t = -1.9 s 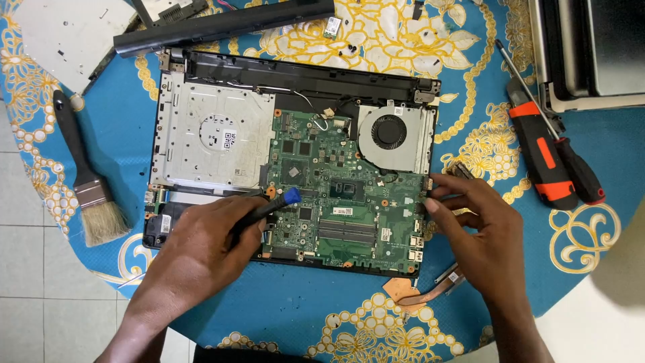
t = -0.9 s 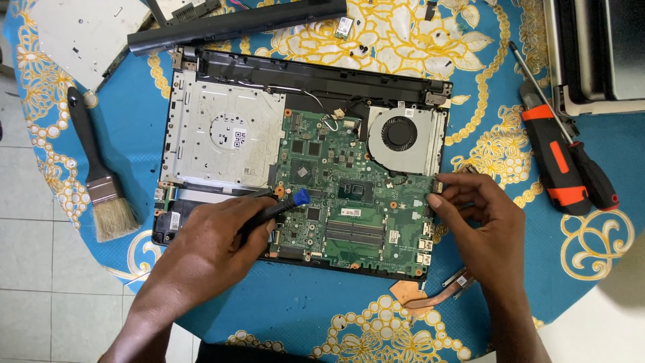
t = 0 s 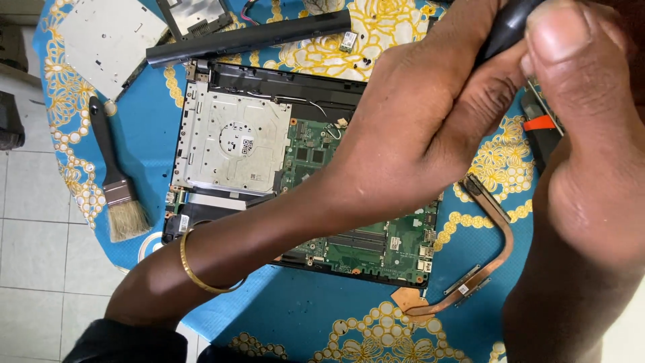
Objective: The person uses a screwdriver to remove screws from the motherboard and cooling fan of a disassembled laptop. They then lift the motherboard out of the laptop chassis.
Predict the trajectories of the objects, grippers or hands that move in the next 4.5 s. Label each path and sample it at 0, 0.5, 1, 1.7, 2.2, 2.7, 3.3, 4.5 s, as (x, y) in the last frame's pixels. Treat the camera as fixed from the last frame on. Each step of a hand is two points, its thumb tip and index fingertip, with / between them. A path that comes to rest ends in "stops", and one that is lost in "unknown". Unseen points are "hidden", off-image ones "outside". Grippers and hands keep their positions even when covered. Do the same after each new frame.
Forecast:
black screwdriver with blue cap: (504, 32) (462, 52) (463, 53) (463, 71) (462, 74) (473, 99) (555, 111) (513, 110)
left hand: (527, 62)/(526, 22) (477, 78)/(476, 62) (478, 76)/(471, 76) (475, 96)/(469, 97) (485, 92)/(479, 80) (493, 127)/(491, 108) (496, 150)/(528, 131) (493, 147)/(480, 87)
right hand: (573, 102)/(572, 20) (548, 50)/outside (571, 45)/outside (605, 61)/outside unknown

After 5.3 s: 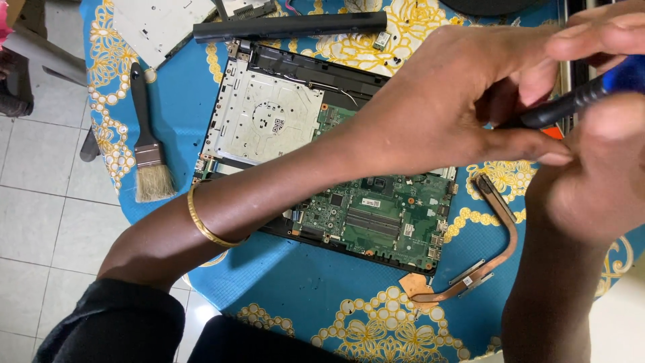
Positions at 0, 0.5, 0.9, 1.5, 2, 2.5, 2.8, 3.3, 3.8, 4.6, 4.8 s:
black screwdriver with blue cap: (554, 109) (531, 101) (503, 96) (547, 99) (559, 80) (544, 86) (540, 84) (531, 94) (522, 108) (542, 84) (497, 54)
left hand: (568, 162)/(519, 106) (537, 133)/(512, 91) (543, 132)/(544, 78) (514, 151)/(504, 100) (550, 125)/(529, 113) (548, 116)/(515, 105) (545, 114)/(510, 102) (548, 125)/(508, 106) (549, 153)/(518, 107) (553, 127)/(502, 109) (507, 80)/(441, 84)
right hand: outside/(611, 37) (575, 51)/(601, 39) (555, 63)/(557, 52) (531, 92)/(606, 42) (577, 94)/(558, 29) (569, 54)/(568, 41) (567, 52)/(568, 43) (553, 63)/(572, 38) (552, 65)/(541, 60) (600, 97)/(593, 50) (451, 137)/(457, 136)

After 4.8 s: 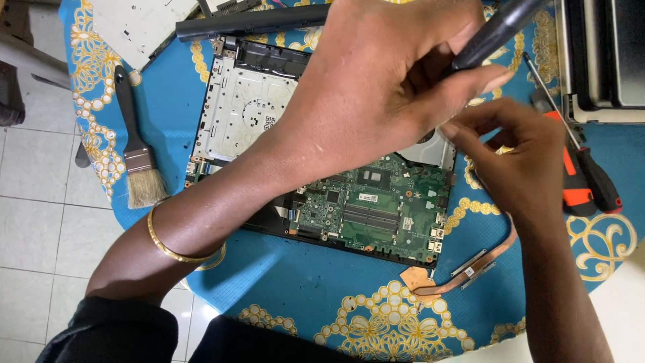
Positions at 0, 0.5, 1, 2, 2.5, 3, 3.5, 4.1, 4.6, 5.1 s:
black screwdriver with blue cap: (489, 38) (454, 40) (429, 32) (393, 42) (379, 43) (305, 38) (248, 48) (181, 68) (151, 184) (165, 200)
silver laptop cooling fan: (427, 146) (427, 146) (427, 146) (415, 131) (417, 125) (529, 35) (510, 27) (499, 36) stops
left hand: (501, 66)/(431, 74) (469, 70)/(407, 78) (450, 54)/(396, 76) (403, 70)/(355, 83) (392, 73)/(343, 86) (334, 61)/(285, 88) (278, 71)/(228, 102) (223, 88)/(201, 119) (161, 196)/(153, 203) (176, 207)/(181, 215)
right hand: (447, 127)/(453, 125) (413, 167)/(413, 165) (508, 107)/(518, 106) (419, 148)/(446, 106) (432, 123)/(443, 116) (542, 43)/(556, 55) (537, 44)/(532, 42) (538, 78)/(542, 53) (438, 205)/(447, 170) (444, 183)/(450, 170)

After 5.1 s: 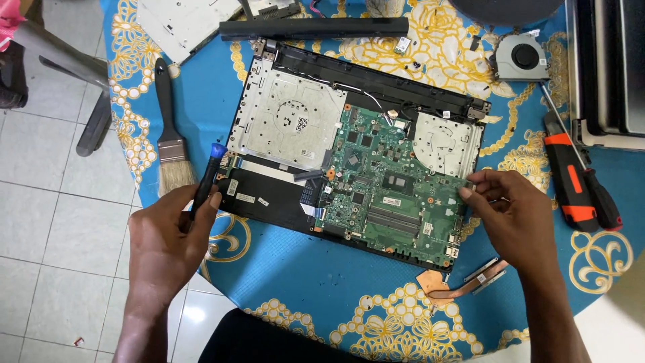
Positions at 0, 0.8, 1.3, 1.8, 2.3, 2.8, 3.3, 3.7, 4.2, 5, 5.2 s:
black screwdriver with blue cap: (205, 190) (180, 184) (185, 173) (186, 199) (210, 186) (209, 186) (326, 214) (342, 210) (347, 223) (340, 220) (343, 219)
green laptop motherboard: (393, 187) (403, 174) (406, 178) (407, 177) (408, 177) (408, 177) (408, 178) (410, 178) (413, 176) (430, 176) (429, 177)
black laptop chassis: (348, 151) (357, 144) (364, 149) (367, 148) stops
left hand: (216, 197)/(217, 205) (190, 191)/(231, 198) (206, 168)/(223, 180) (184, 193)/(211, 198) (214, 179)/(238, 191) (211, 179)/(233, 186) (328, 226)/(333, 212) (333, 221)/(335, 210) (327, 233)/(340, 216) (334, 228)/(333, 218) (349, 238)/(337, 213)
right hand: (464, 192)/(470, 181) (441, 163)/(453, 147) (439, 164)/(452, 155) (444, 163)/(455, 156) (446, 161)/(456, 156) (447, 162)/(457, 158) (446, 162)/(457, 158) (445, 162)/(457, 157) (444, 161)/(454, 156) (503, 159)/(492, 157) (500, 167)/(491, 161)

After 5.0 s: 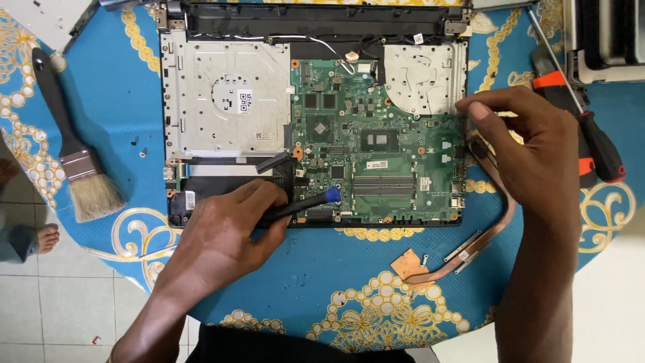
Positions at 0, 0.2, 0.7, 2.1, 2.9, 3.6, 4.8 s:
black screwdriver with blue cap: (290, 209) (294, 207) (294, 198) (281, 213) (277, 201) stops
left hand: (285, 219)/(281, 208) (305, 227)/(287, 202) (306, 224)/(289, 192) (301, 233)/(292, 207) (297, 225)/(293, 198) stops
right hand: (475, 108)/(463, 106) (474, 117)/(463, 112) (487, 104)/(470, 107) (451, 108)/(454, 109) (377, 62)/(376, 58) (386, 69)/(376, 57) (388, 69)/(388, 69)

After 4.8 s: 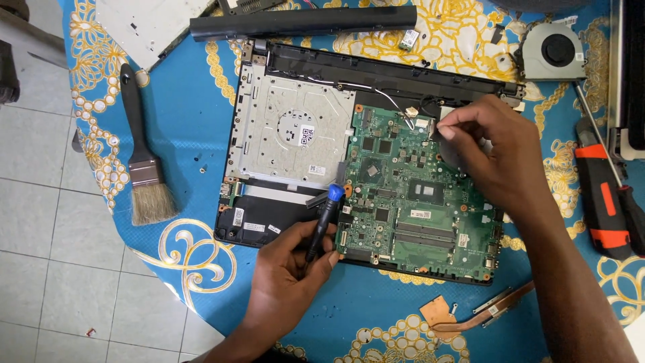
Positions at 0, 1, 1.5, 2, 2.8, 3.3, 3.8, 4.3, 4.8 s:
black screwdriver with blue cap: (319, 230) (322, 231) (330, 223) (325, 224) (327, 223) (321, 219) (322, 222) (323, 231) (322, 241)
left hand: (337, 256)/(335, 231) (337, 255)/(336, 231) (349, 256)/(343, 224) (346, 245)/(340, 231) (348, 249)/(335, 246) (349, 245)/(336, 240) (351, 248)/(339, 240) (348, 260)/(339, 240) (341, 253)/(328, 265)
right hand: (446, 129)/(444, 128) (441, 106)/(449, 112) (441, 108)/(440, 105) (472, 110)/(469, 118) (523, 198)/(514, 181) (523, 198)/(515, 176) (516, 184)/(504, 171) (461, 170)/(461, 194) (498, 199)/(491, 182)

